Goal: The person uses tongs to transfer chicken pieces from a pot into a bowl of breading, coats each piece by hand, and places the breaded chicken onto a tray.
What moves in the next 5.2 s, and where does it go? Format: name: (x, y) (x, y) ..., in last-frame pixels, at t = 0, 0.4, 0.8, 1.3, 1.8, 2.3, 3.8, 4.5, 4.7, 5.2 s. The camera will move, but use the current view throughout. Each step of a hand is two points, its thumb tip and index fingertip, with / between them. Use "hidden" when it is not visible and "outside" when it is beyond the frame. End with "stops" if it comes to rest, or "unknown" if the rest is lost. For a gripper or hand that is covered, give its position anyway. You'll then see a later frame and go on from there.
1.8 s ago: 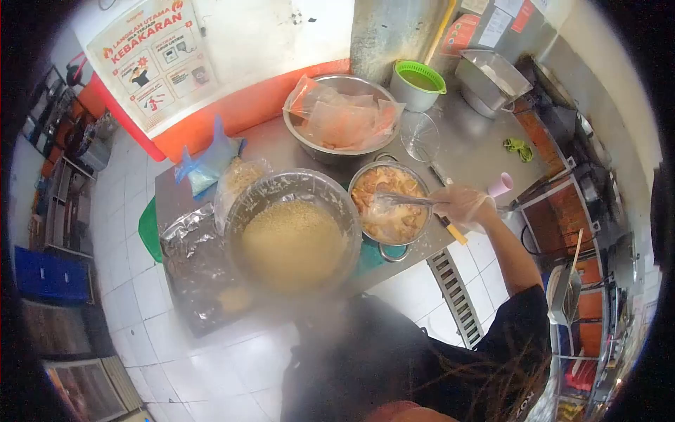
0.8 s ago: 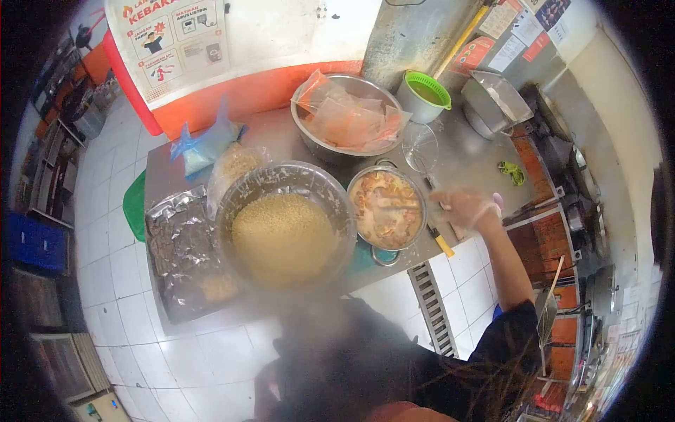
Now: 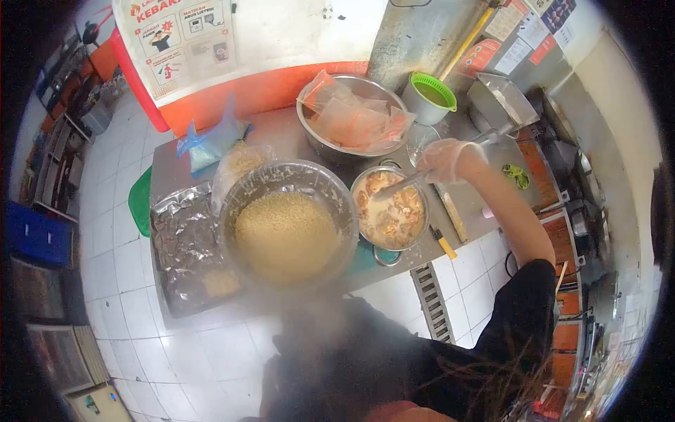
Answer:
metal tongs: (435, 169) (411, 178) (440, 183) (442, 182) (369, 217) (402, 216) (385, 230) stops
chicken piece: hidden (376, 210) (388, 200) (378, 189) (300, 208) (287, 238) (281, 226) (268, 221) (275, 240) (271, 239)
left hand: (268, 350)/(275, 346) (258, 336)/(261, 331) (267, 346)/(271, 342) (260, 336)/(264, 333) (266, 345)/(271, 342) (269, 354)/(274, 349) (270, 357)/(274, 353) (276, 364)/(280, 360) (276, 363)/(279, 358) (274, 361)/(277, 355)
right hand: (435, 176)/(430, 172) (414, 187)/(406, 180) (451, 191)/(451, 192) (459, 189)/(454, 179) (382, 228)/(378, 211) (419, 224)/(421, 208) (263, 245)/(264, 211) (275, 239)/(264, 209) (290, 261)/(271, 228) (276, 252)/(275, 226)

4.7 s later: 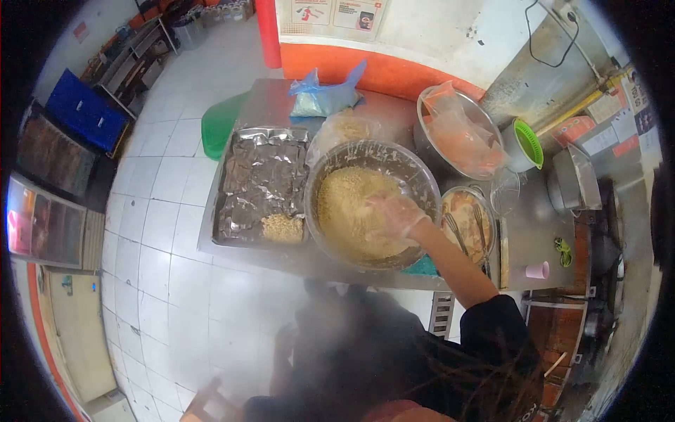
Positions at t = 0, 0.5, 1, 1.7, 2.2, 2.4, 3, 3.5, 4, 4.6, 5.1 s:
chicken piece: (364, 211) (356, 209) (361, 199) (372, 197) (361, 207) (361, 207) (366, 198) (369, 210) (339, 189) (246, 228) (244, 228)
left hand: (288, 327)/(291, 323) (287, 323)/(291, 319) (286, 324)/(291, 321) (284, 320)/(287, 316) (287, 320)/(289, 316) (290, 323)/(289, 317) (284, 323)/(287, 318) (283, 328)/(286, 324) (282, 328)/(286, 323) (290, 344)/(294, 340) (281, 333)/(285, 328)
right hand: (372, 236)/(367, 199) (361, 223)/(366, 199) (346, 198)/(373, 175) (376, 203)/(382, 194) (379, 244)/(386, 224) (377, 238)/(381, 222) (360, 191)/(364, 169) (380, 211)/(371, 199) (345, 192)/(339, 187) (255, 225)/(252, 218) (257, 198)/(257, 194)

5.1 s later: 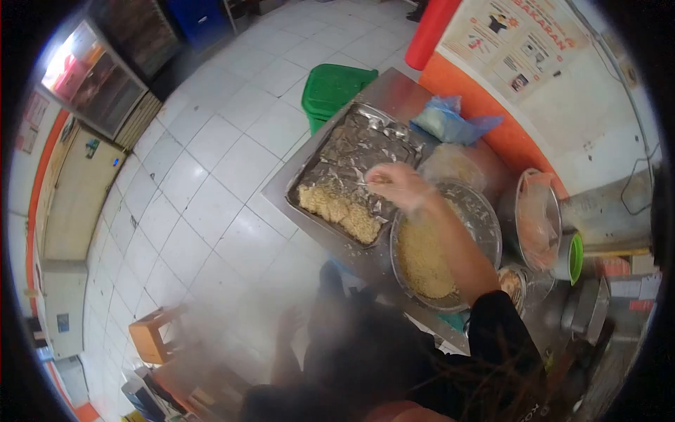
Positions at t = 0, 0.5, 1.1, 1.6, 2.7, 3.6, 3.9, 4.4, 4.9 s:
metal tongs: (531, 317) (531, 317) (531, 333) (536, 332) (537, 341) (541, 324) (551, 330) (547, 313) (526, 322)
chicken piece: hidden hidden hidden hidden (516, 294) (503, 293) (519, 292) (513, 268) (430, 239)
left hand: (291, 309)/(295, 305) (301, 295)/(306, 294) (307, 284)/(311, 279) (310, 293)/(313, 290) (315, 295)/(319, 290) (311, 289)/(315, 288) (307, 289)/(311, 286) (311, 284)/(315, 283) (301, 299)/(306, 297)
right hand: (374, 188)/(372, 183) (500, 285)/(511, 267) (509, 326)/(517, 324) (515, 323)/(516, 324) (522, 336)/(525, 329) (524, 321)/(524, 312) (537, 332)/(540, 322) (532, 316)/(536, 303) (509, 324)/(521, 312)

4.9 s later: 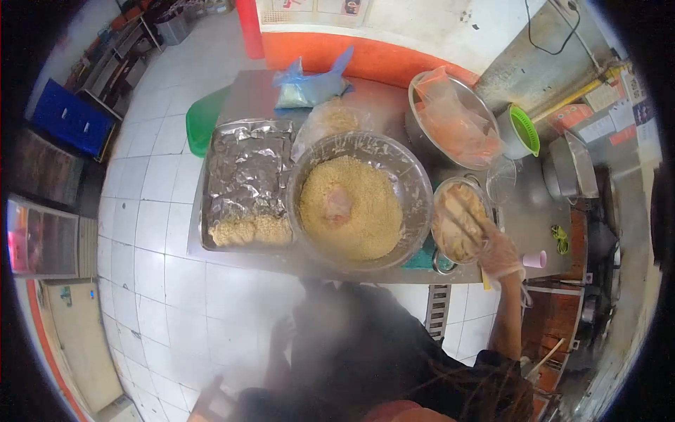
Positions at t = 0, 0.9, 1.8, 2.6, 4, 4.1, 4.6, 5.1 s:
metal tongs: (483, 236) (466, 238) stops
chicken piece: (336, 207) (336, 207) (351, 188) (351, 185) (353, 193) (362, 192) (364, 196) (368, 187)
right hand: (471, 244)/(480, 222) (357, 231)/(365, 204) (352, 209)/(356, 188) (340, 179)/(348, 157) (352, 195)/(353, 185) (351, 190)/(357, 172) (359, 189)/(373, 180) (371, 180)/(372, 178)

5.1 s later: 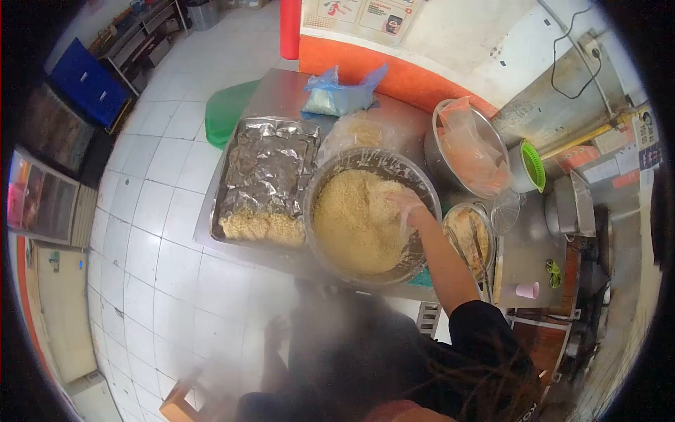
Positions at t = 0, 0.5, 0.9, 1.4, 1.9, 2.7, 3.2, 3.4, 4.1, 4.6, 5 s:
metal tongs: (476, 256) hidden hidden hidden (492, 266) (490, 270) (514, 267) (517, 266) (494, 278) (515, 272) (519, 259)
chicken piece: (384, 202) (276, 188) (287, 202) stops
chicken piece: hidden hidden hidden hidden hidden hidden hidden hidden (458, 246) (474, 242) (468, 225)
left hand: (275, 318)/(279, 315) (277, 328)/(281, 323) (280, 338)/(285, 333) (272, 316)/(275, 312) (281, 301)/(284, 295) (282, 312)/(283, 303) stops
right hand: (388, 195)/(388, 194) (273, 190)/(275, 176) (295, 190)/(297, 181) (394, 229)/(396, 206) (471, 265)/(482, 251) (470, 268)/(471, 253) (495, 270)/(494, 258) (504, 273)/(504, 261) (483, 277)/(480, 281) (507, 282)/(506, 272) (513, 268)/(512, 258)

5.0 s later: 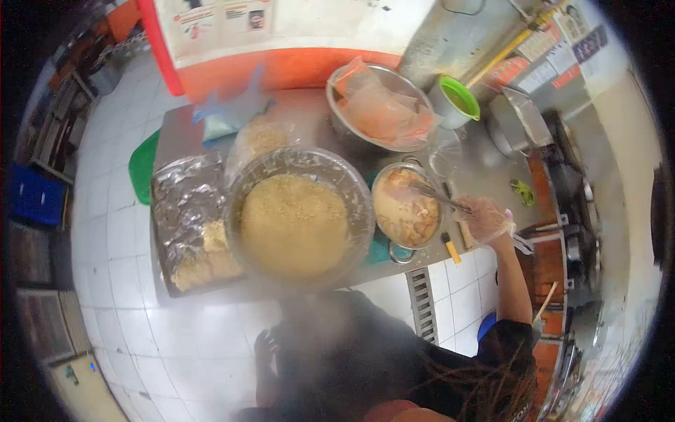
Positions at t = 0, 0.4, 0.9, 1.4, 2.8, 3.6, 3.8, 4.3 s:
metal tongs: (462, 208) (370, 264) (420, 221) (381, 244) stops
chicken piece: (401, 187) (288, 214) (288, 214) (288, 214) (288, 214) (275, 196) (288, 213) (286, 209)
left hand: (265, 336)/(264, 327) (262, 334)/(265, 329) (264, 337)/(269, 333) (268, 292)/(267, 284) (280, 282)/(281, 275) (281, 282)/(283, 275) (277, 282)/(281, 274) (283, 284)/(283, 276)
right hand: (464, 215)/(460, 204) (372, 262)/(369, 237) (415, 219)/(424, 201) (301, 258)/(311, 219) (301, 263)/(307, 250) (273, 211)/(265, 196) (292, 201)/(292, 194) (257, 253)/(259, 236)

